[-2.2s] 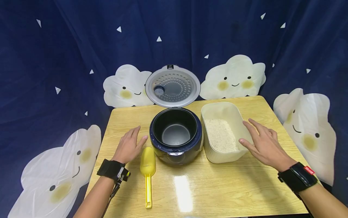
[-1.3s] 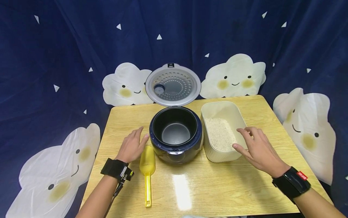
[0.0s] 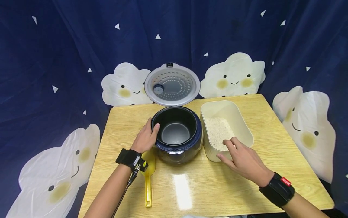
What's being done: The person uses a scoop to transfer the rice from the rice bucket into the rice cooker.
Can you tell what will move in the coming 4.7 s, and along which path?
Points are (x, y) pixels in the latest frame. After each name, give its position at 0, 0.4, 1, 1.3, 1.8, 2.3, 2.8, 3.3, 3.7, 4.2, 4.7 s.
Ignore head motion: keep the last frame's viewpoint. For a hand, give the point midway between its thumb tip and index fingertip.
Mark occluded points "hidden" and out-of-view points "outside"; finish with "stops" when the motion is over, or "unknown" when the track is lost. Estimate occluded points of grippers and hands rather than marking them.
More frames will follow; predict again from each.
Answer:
right hand: (223, 151) (210, 152) (185, 164) (177, 170) (171, 181) (159, 188) (154, 184) (152, 180) (150, 180) (152, 182) (157, 185)

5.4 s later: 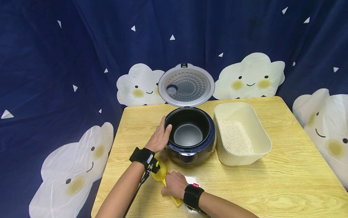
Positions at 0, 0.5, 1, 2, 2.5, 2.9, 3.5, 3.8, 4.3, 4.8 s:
yellow plastic scoop: (162, 174) (162, 176) (163, 178) (165, 181) (168, 186) (172, 188) (183, 186) (189, 182) (193, 181) (198, 178)
right hand: (169, 188) (169, 189) (171, 186) (171, 187) (176, 189) (182, 190) (193, 188) (200, 186) (205, 185) (210, 181)

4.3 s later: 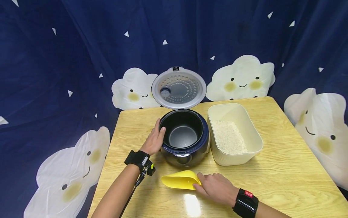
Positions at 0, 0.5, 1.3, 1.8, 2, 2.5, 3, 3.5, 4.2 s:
yellow plastic scoop: (188, 180) (193, 177) (209, 167) (220, 156) (222, 155) (231, 146) (235, 138) (237, 131) (236, 127)
right hand: (199, 184) (204, 180) (220, 172) (231, 163) (233, 162) (242, 155) (248, 147) (251, 141) (248, 137)

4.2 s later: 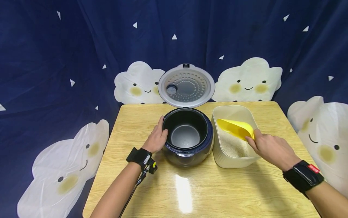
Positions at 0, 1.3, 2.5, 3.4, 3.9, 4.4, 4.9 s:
yellow plastic scoop: (242, 130) (237, 127) (234, 125) (231, 124) (231, 125) stops
right hand: (254, 141) (247, 136) (244, 131) (243, 127) (243, 129) (242, 130) (240, 133)

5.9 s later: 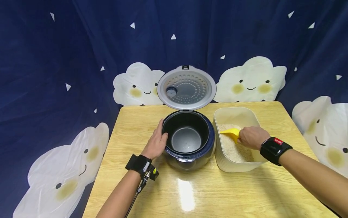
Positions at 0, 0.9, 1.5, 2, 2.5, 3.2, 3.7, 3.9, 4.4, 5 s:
yellow plastic scoop: (234, 133) (235, 139) (236, 140) (238, 142) (238, 143) (237, 145) (236, 145) (236, 145) (239, 147) (244, 147)
right hand: (242, 141) (243, 147) (244, 148) (246, 149) (245, 150) (244, 152) (244, 151) (245, 150) (250, 153) (257, 151)

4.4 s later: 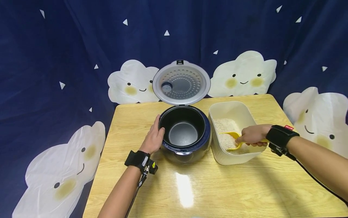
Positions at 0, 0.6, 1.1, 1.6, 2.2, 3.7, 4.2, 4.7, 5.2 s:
yellow plastic scoop: (233, 139) (238, 139) (239, 138) (240, 137) (243, 136) (244, 133) stops
right hand: (244, 144) (250, 142) (250, 141) (255, 142) (257, 144) (258, 143) stops

